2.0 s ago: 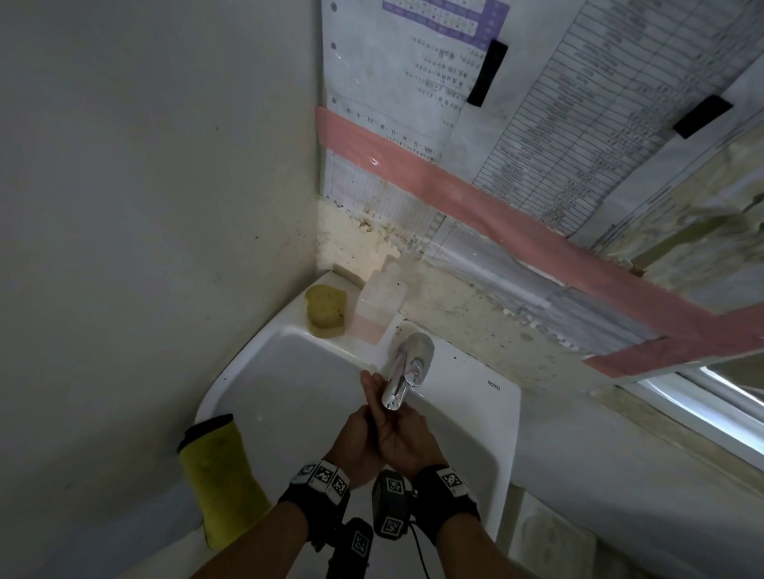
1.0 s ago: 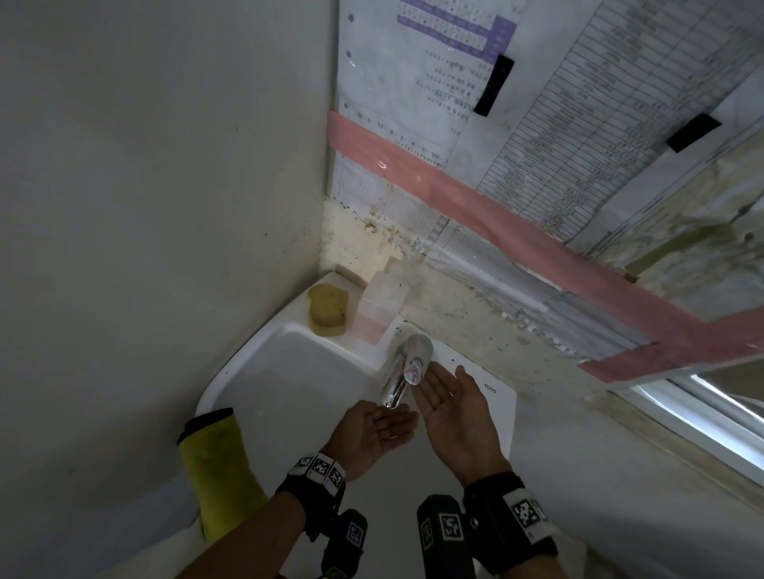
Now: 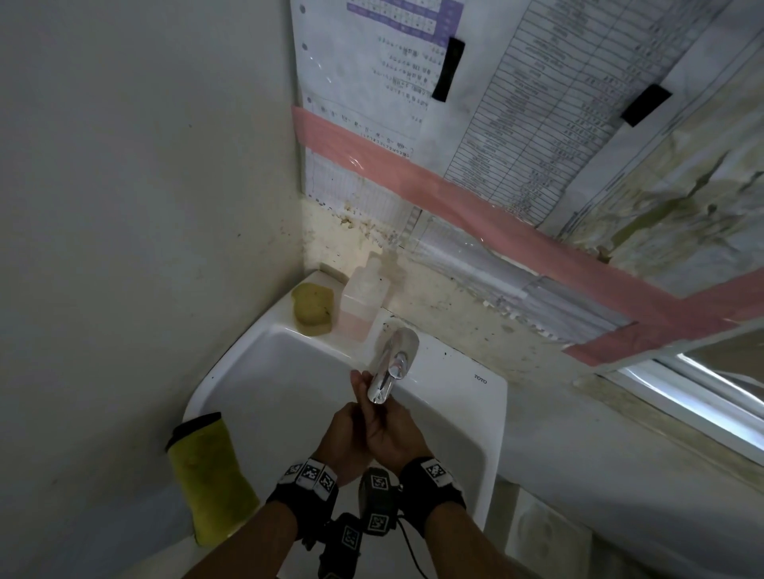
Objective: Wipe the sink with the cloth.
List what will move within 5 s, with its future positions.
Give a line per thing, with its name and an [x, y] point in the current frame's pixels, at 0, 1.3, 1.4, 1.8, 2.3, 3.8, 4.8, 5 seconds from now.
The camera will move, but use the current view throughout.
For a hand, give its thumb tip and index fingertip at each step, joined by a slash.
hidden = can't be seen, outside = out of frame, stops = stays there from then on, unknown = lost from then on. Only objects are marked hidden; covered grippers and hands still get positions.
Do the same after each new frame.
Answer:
left hand: [368, 403]/[387, 403] [371, 419]/[397, 422] [372, 420]/[397, 424] [367, 418]/[392, 421] [349, 420]/[366, 412] [363, 420]/[387, 421] [360, 418]/[380, 417] [350, 407]/[373, 409]
right hand: [376, 389]/[358, 379] [440, 383]/[480, 369] [431, 383]/[468, 363] [404, 404]/[416, 363] [377, 397]/[367, 403] [458, 369]/[455, 355] [383, 442]/[380, 406] [405, 414]/[394, 403]

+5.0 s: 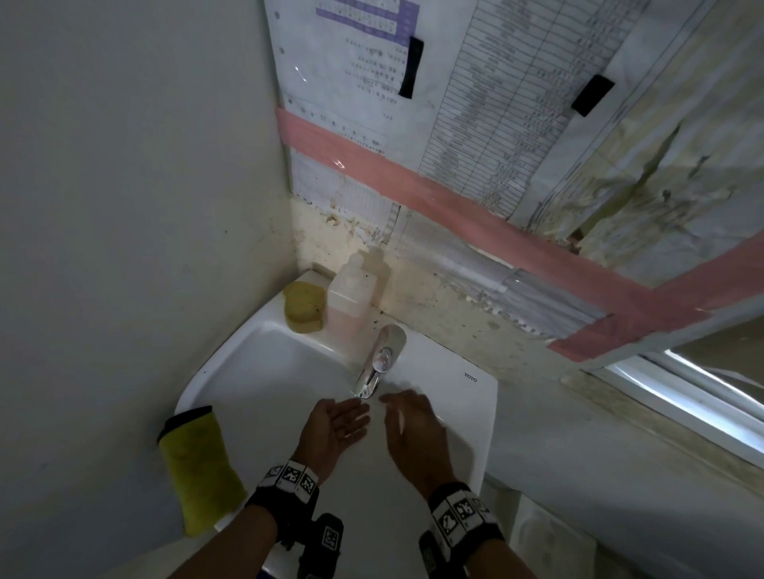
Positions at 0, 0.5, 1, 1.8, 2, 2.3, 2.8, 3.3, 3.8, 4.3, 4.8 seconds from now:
translucent soap pump bottle: [350, 297] [354, 295] [353, 293] [470, 293] [484, 334] [475, 352] [485, 357] [501, 365] [498, 368] [486, 365] [486, 365]
yellow sponge: [304, 306] [304, 306] [304, 306] [302, 302] [302, 302] [300, 301] [318, 311] [452, 376] [430, 363] stops
left hand: [339, 403]/[362, 406] [325, 362]/[325, 331] [319, 358]/[327, 330] [318, 345]/[317, 302] [326, 333]/[316, 295] [317, 328]/[315, 298] [326, 341]/[315, 302] [458, 407]/[453, 365] [437, 395]/[429, 354] [357, 418]/[369, 415] [345, 393]/[362, 388]
right hand: [391, 410]/[381, 399] [333, 316]/[375, 266] [340, 304]/[368, 268] [446, 308]/[492, 268] [467, 346]/[508, 311] [461, 361]/[498, 335] [477, 373]/[506, 339] [491, 385]/[518, 349] [490, 389]/[523, 351] [399, 407]/[380, 413] [354, 379]/[345, 368]

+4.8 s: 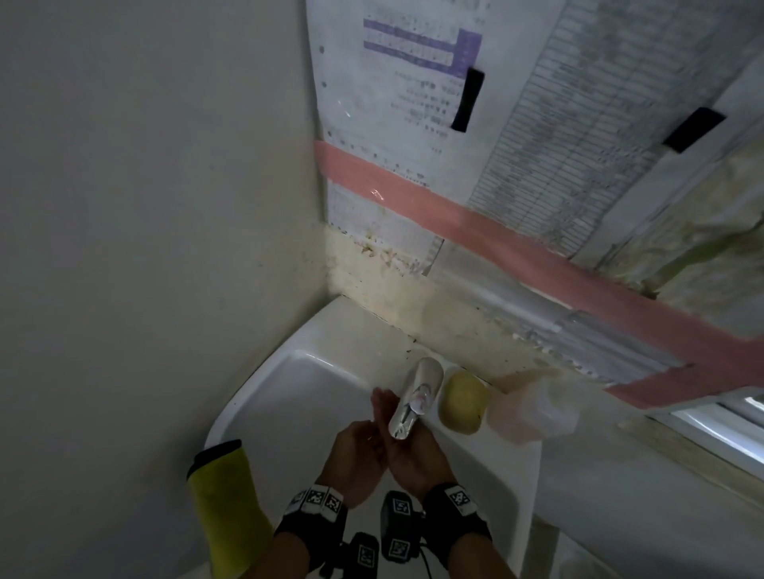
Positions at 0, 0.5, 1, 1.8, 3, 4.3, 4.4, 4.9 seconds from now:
left hand: [378, 428]/[395, 422] [382, 416]/[404, 418] [331, 440]/[344, 444] [321, 448]/[340, 460] [332, 449]/[351, 460] [330, 452]/[350, 465] [330, 452]/[350, 465] [338, 455]/[357, 466]
right hand: [390, 418]/[378, 402] [411, 420]/[371, 405] [367, 379]/[352, 369] [376, 431]/[364, 428] [493, 382]/[466, 376] [380, 410]/[373, 404] [387, 410]/[375, 405] [429, 398]/[421, 393]

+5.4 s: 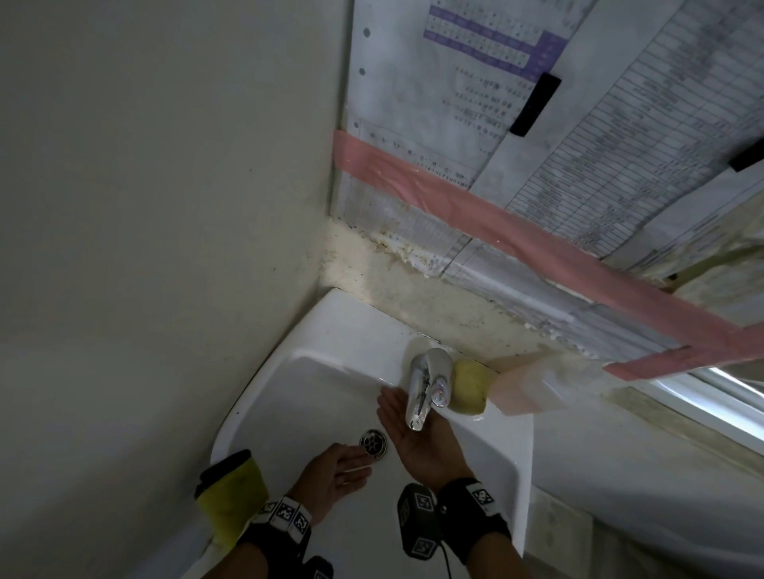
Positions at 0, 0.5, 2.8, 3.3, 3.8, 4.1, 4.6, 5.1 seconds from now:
right hand: [414, 401]/[393, 398] [420, 396]/[393, 389] [386, 341]/[361, 347] [383, 423]/[366, 415] [391, 406]/[380, 401] [389, 404]/[379, 401] [389, 413]/[365, 406] [384, 336]/[386, 328]

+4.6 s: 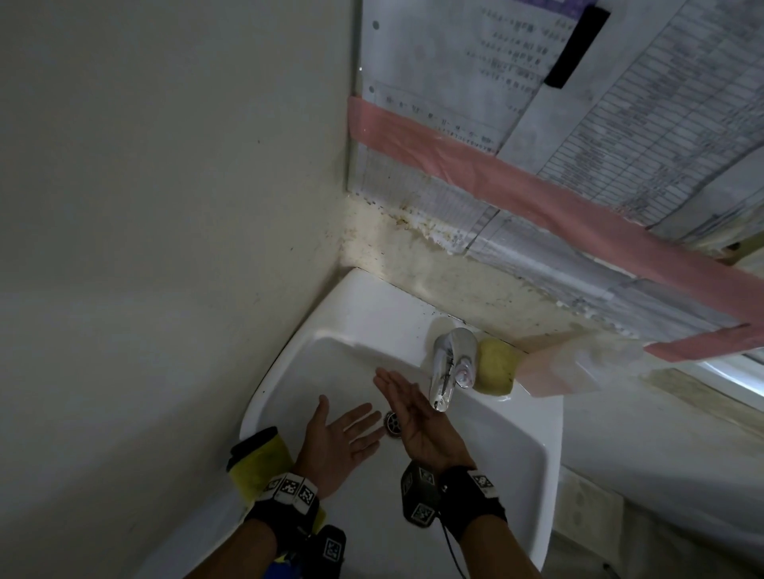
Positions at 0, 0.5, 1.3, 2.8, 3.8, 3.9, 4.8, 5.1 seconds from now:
left hand: [329, 394]/[370, 410] [324, 400]/[359, 414] [326, 403]/[357, 415] [326, 403]/[356, 418] stops
right hand: [412, 393]/[388, 386] [406, 316]/[408, 308] [350, 311]/[396, 297] [416, 381]/[399, 375] [420, 343]/[415, 333] [424, 351]/[426, 340] [412, 381]/[399, 372] [377, 325]/[364, 320]

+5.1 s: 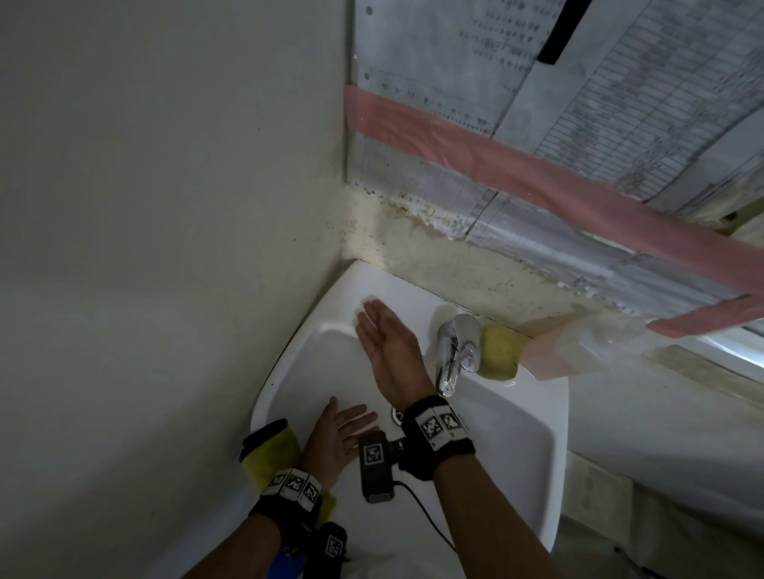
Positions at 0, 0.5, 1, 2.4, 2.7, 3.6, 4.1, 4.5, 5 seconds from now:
right hand: [381, 315]/[367, 311] [398, 372]/[375, 371] [424, 365]/[409, 360] [387, 371]/[369, 368] [433, 377]/[416, 367] [405, 351]/[383, 349] [427, 371]/[416, 368] [438, 372]/[426, 363] [489, 407]/[464, 392]

